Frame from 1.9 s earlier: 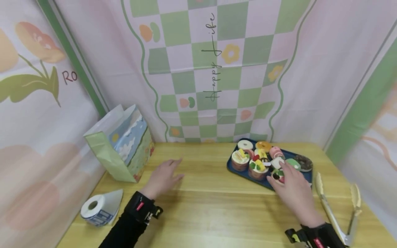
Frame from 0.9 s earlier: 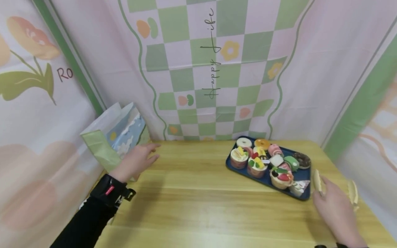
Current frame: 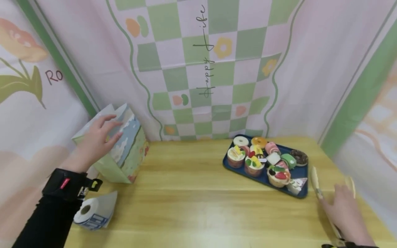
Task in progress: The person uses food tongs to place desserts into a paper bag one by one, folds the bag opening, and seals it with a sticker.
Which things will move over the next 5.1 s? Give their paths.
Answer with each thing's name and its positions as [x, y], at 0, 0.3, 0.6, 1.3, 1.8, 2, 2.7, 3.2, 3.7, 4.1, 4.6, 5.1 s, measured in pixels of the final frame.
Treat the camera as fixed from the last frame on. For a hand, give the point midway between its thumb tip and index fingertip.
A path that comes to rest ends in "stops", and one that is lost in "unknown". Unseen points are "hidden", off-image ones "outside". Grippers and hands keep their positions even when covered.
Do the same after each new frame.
green and blue paper bag: [115, 145] [115, 145] [115, 145] [115, 145] [115, 145] [115, 145] [117, 145] [122, 146] [128, 147] [135, 149] [144, 150] [153, 152]
cream-tipped metal food tongs: [334, 198] [334, 198] [334, 198] [334, 198] [334, 202] [334, 202] [338, 198] [336, 194] [331, 189] [332, 187] [329, 185] [324, 184]
left hand: [126, 130] [111, 124] [93, 124] [91, 132] [89, 134] [90, 132] [89, 130] [96, 131] [102, 133] [110, 133] [120, 135] [130, 136]
right hand: [337, 189] [338, 192] [337, 192] [348, 209] [348, 211] [345, 213] [347, 210] [346, 206] [343, 205] [350, 205] [347, 204] [341, 202]

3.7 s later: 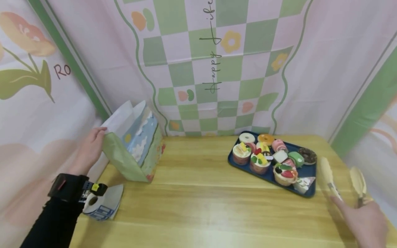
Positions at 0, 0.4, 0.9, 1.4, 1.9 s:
green and blue paper bag: [133, 143] [140, 144] [149, 146] [158, 148] [162, 149]
cream-tipped metal food tongs: [347, 192] [348, 191] [345, 189] [340, 188] [333, 187]
left hand: [108, 128] [116, 129] [126, 130] [136, 132] [142, 137]
right hand: [352, 206] [360, 206] [357, 205] [350, 203] [345, 201]

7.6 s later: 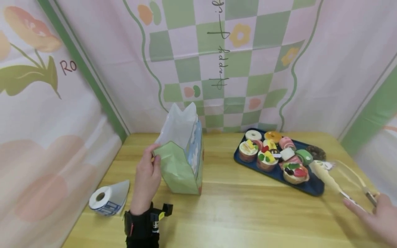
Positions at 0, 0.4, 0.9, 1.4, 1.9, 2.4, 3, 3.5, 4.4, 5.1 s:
cream-tipped metal food tongs: [345, 187] [337, 173] [319, 149] [290, 136] [265, 126] [250, 118] [230, 116] [212, 119] [200, 125] [199, 125]
white triangular cake slice: [323, 167] [314, 153] [294, 133] [268, 122] [242, 114] [228, 106] [207, 104] [189, 108] [177, 115] [180, 117]
right hand: [369, 204] [359, 190] [339, 168] [312, 153] [286, 142] [271, 133] [251, 132] [232, 132] [219, 136] [220, 137]

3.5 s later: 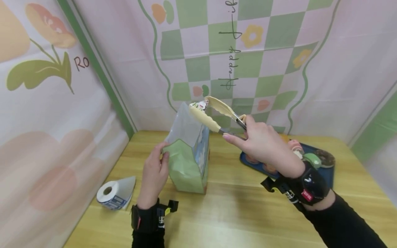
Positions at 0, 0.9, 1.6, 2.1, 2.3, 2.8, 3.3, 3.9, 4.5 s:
cream-tipped metal food tongs: [222, 118] [209, 124] [209, 124] [214, 123] [223, 122] [246, 126] [268, 136] [292, 148] [305, 158]
white triangular cake slice: [199, 107] [187, 113] [190, 115] hidden hidden hidden hidden hidden hidden
right hand: [242, 132] [229, 136] [230, 136] [234, 137] [242, 137] [267, 145] [286, 154] [310, 166] [324, 174]

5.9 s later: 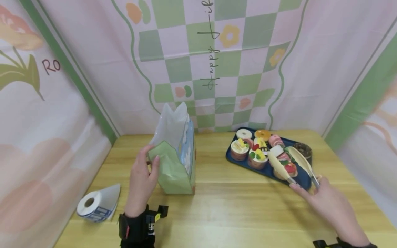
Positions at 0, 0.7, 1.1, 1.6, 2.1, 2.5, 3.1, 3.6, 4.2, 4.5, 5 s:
cream-tipped metal food tongs: [295, 171] [297, 177] [296, 179] [295, 182] [295, 182] [300, 182] [296, 175] [295, 171] [297, 165] [294, 159] [285, 149]
fruit tart with red and green toppings: [286, 170] [286, 170] [286, 170] [286, 169] [285, 169] [291, 167] [288, 163] [285, 158] [284, 151] [279, 146] [267, 135]

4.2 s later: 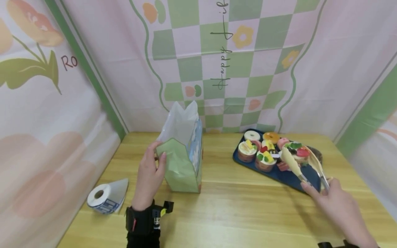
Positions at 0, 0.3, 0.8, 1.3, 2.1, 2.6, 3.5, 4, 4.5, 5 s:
cream-tipped metal food tongs: [306, 169] [303, 163] [295, 152] [280, 140] [261, 133] [250, 126] [227, 115] [216, 116] [203, 119] [199, 121]
fruit tart with red and green toppings: [297, 152] [293, 146] [283, 135] [266, 122] [246, 117] [235, 111] [211, 102] [200, 104] [188, 107] [184, 110]
right hand: [325, 186] [320, 182] [311, 173] [297, 157] [281, 152] [271, 145] [249, 134] [236, 133] [223, 135] [218, 135]

